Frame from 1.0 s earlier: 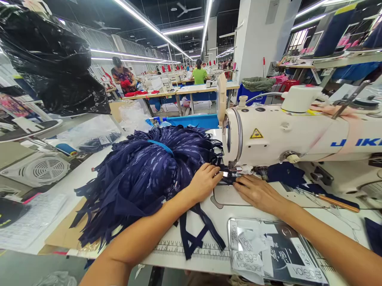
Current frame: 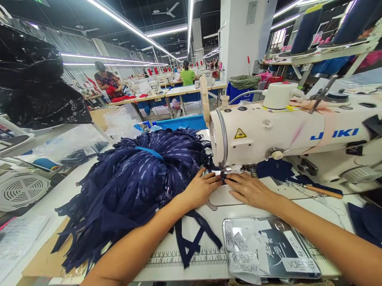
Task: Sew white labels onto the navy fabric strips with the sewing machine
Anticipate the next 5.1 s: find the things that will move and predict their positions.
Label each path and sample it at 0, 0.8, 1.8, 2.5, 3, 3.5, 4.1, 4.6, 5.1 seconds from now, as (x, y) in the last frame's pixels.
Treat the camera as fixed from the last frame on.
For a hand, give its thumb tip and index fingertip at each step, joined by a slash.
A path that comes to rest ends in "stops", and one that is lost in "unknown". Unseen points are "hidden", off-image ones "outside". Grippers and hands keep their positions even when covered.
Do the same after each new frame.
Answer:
navy fabric strip: (223, 177) (222, 178) (217, 173) (215, 170) hidden hidden hidden hidden hidden
navy fabric strip: hidden hidden hidden hidden (202, 221) (206, 235) (229, 190) (226, 210) (203, 211)
small navy fabric scrap: hidden hidden (232, 181) (230, 179) (241, 179) stops
left hand: (213, 188)/(223, 184) (211, 180)/(214, 173) (215, 174)/(217, 172) (213, 174)/(216, 172) (183, 195)/(180, 198) (190, 223)/(191, 225) (224, 184)/(232, 183) (222, 206)/(225, 208) (201, 237)/(203, 243)
right hand: (231, 190)/(225, 182) (232, 187)/(232, 179) (243, 190)/(234, 190) (248, 182)/(237, 181) (242, 184)/(243, 180) (252, 195)/(246, 187) (288, 210)/(287, 217) (289, 217)/(289, 224) (280, 204)/(278, 206)

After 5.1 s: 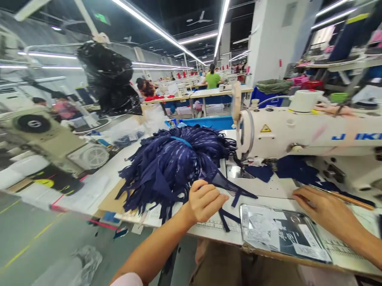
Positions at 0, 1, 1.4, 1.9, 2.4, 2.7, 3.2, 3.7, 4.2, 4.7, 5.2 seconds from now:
navy fabric strip: (238, 191) (238, 191) (238, 191) (238, 191) (238, 191) (238, 191) (238, 191) (238, 191) (242, 191) (247, 176) (239, 178)
left hand: (224, 197)/(226, 200) (228, 211)/(226, 211) (229, 214)/(226, 214) (229, 215)/(228, 214) (231, 216)/(227, 215) (230, 217)/(226, 216) (228, 216)/(224, 216) (223, 201)/(225, 202) (241, 194)/(241, 189) (245, 175)/(249, 177) (242, 179)/(242, 181)
right hand: (295, 196)/(293, 198) (230, 207)/(234, 216) (229, 209)/(234, 219) (231, 209)/(233, 219) (231, 210)/(232, 220) (233, 212)/(232, 224) (233, 211)/(232, 221) (252, 202)/(248, 207) (276, 214)/(276, 218) (246, 206)/(247, 208) (248, 208)/(246, 210)

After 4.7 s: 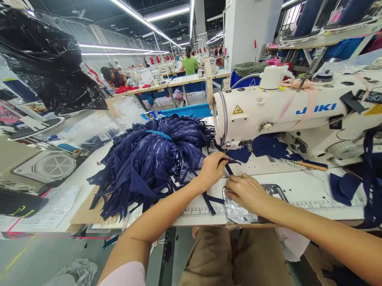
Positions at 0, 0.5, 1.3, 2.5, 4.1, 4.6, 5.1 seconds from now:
navy fabric strip: (227, 161) (220, 164) (216, 167) (216, 166) (223, 174) (225, 172) (228, 170)
left hand: (225, 161)/(228, 163) (223, 164)/(224, 167) (225, 167)/(220, 171) (227, 169)/(222, 171) (222, 177)/(220, 177) unknown
right hand: (228, 190)/(230, 192) (230, 191)/(228, 193) (224, 166)/(229, 168) (223, 164)/(228, 166) (244, 173)/(241, 168) unknown

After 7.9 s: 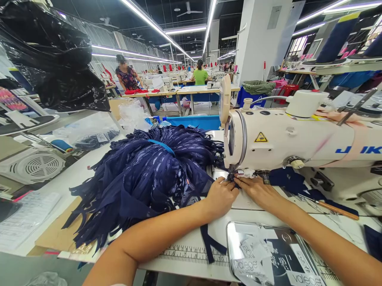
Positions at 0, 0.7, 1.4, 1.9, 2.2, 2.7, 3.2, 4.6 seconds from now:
navy fabric strip: (233, 182) (230, 182) (229, 182) (233, 180) (232, 181) (232, 180) (231, 180) (224, 176)
left hand: (233, 193)/(233, 193) (220, 188)/(224, 187) (219, 185)/(225, 181) (229, 187)/(228, 189) (225, 194)/(231, 190) (223, 194)/(230, 189) (222, 189)/(229, 183) (224, 180)/(225, 176)
right hand: (251, 188)/(234, 180) (242, 191)/(235, 186) (239, 195)/(232, 189) (241, 190)/(233, 190) (240, 193)/(233, 191) (239, 193)/(232, 188) (238, 192)/(232, 182) (253, 195)/(246, 200)

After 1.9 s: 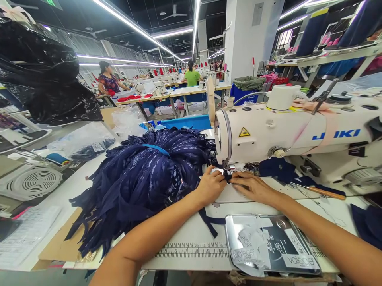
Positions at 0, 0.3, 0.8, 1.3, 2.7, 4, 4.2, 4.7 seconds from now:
navy fabric strip: (227, 176) (227, 177) (227, 176) (226, 176) (219, 173) hidden hidden hidden
navy fabric strip: hidden hidden hidden hidden hidden (218, 212) (219, 214) (231, 204)
small navy fabric scrap: hidden hidden hidden hidden (234, 179) (238, 176) (237, 177) (241, 174)
left hand: (225, 183)/(224, 185) (221, 190)/(227, 186) (220, 191)/(226, 185) (218, 185)/(225, 179) (220, 177)/(221, 173) (211, 191)/(213, 191) (209, 211)/(210, 208) (221, 205)/(220, 201)
right hand: (236, 185)/(229, 185) (235, 188)/(229, 186) (234, 187)/(228, 184) (233, 187)/(228, 178) (247, 188)/(241, 194) (250, 179)/(246, 181) (245, 182)/(244, 183) (258, 194)/(253, 193)

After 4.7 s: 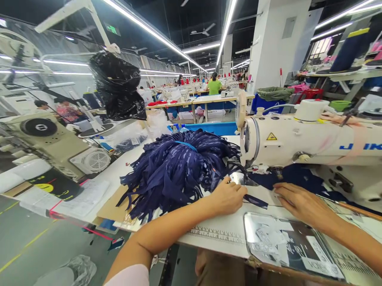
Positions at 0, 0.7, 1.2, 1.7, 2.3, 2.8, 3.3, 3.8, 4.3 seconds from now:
navy fabric strip: (251, 199) (253, 193) (249, 172) (249, 180) (249, 188) stops
left hand: (241, 198)/(239, 196) (248, 193)/(245, 199) (249, 182)/(252, 188) (247, 193)/(255, 191) (243, 201)/(248, 197) (243, 201)/(247, 198) (246, 203)/(248, 201) (245, 200)/(248, 199) (246, 198)/(248, 197)
right hand: (278, 195)/(273, 195) (348, 214)/(339, 217) (322, 185)/(318, 187) (320, 184)/(316, 186) (262, 190)/(262, 195) (254, 187)/(257, 190) (253, 183)/(252, 189) (251, 182)/(253, 188) (256, 189)/(249, 190)

